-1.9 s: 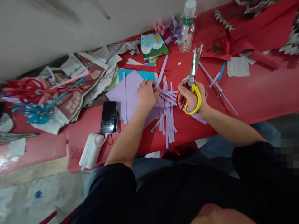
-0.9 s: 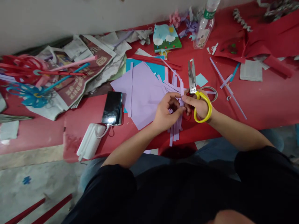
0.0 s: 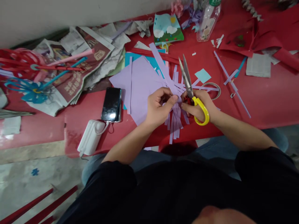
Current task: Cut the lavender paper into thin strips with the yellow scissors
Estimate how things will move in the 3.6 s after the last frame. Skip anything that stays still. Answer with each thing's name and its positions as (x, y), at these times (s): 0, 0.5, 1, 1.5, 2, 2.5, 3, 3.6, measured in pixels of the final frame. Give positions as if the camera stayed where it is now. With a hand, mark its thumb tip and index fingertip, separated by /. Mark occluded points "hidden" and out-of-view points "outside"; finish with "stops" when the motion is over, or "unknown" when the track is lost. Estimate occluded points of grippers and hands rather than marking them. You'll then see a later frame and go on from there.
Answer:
yellow-handled scissors: (191, 95) (200, 106) (193, 99) (184, 109) stops
long lavender paper strip: (167, 78) (180, 120) (163, 80) (157, 80) (153, 81) (154, 81) (155, 83) (154, 83)
left hand: (180, 96)/(173, 100) (191, 114)/(179, 116) (171, 87)/(167, 97) (169, 86)/(167, 97) (165, 86)/(165, 97) (167, 86)/(166, 99) (167, 88)/(166, 98) (167, 85)/(165, 98)
right hand: (179, 106)/(183, 104) (187, 102)/(186, 100) (178, 110)/(181, 101) (173, 123)/(180, 117) (170, 124)/(179, 117) (171, 122)/(181, 116) (172, 119)/(186, 116) (175, 118)/(184, 118)

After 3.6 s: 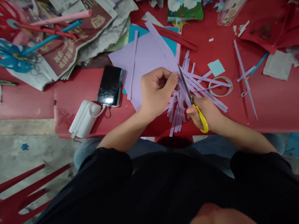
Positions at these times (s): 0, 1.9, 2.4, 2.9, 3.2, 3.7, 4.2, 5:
yellow-handled scissors: (192, 103) (190, 101) (191, 102) (192, 102) (193, 102) (193, 102) (194, 101) (205, 93)
long lavender paper strip: (171, 60) (139, 40) (156, 44) (172, 60) (170, 52) (170, 56) (172, 55) (181, 69)
left hand: (180, 70)/(175, 85) (148, 53)/(145, 63) (172, 65)/(168, 80) (184, 74)/(176, 90) (184, 79)/(178, 93) (184, 80)/(177, 93) (183, 79)/(177, 93) (180, 74)/(184, 84)
right hand: (185, 110)/(189, 111) (188, 127)/(185, 112) unknown

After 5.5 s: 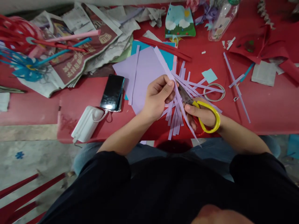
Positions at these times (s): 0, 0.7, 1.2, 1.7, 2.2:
yellow-handled scissors: (194, 105) (208, 99) (211, 105) (206, 107) (191, 106)
long lavender paper strip: (175, 89) (181, 110) (189, 117) (189, 120) (168, 82)
left hand: (176, 78)/(173, 89) (178, 85)/(176, 102) (190, 106)/(182, 120) (193, 128)/(181, 126) (174, 85)/(165, 97)
right hand: (181, 108)/(188, 117) (200, 93)/(194, 94) (192, 99)/(195, 93) (196, 98)/(192, 94) (192, 122)/(179, 111)

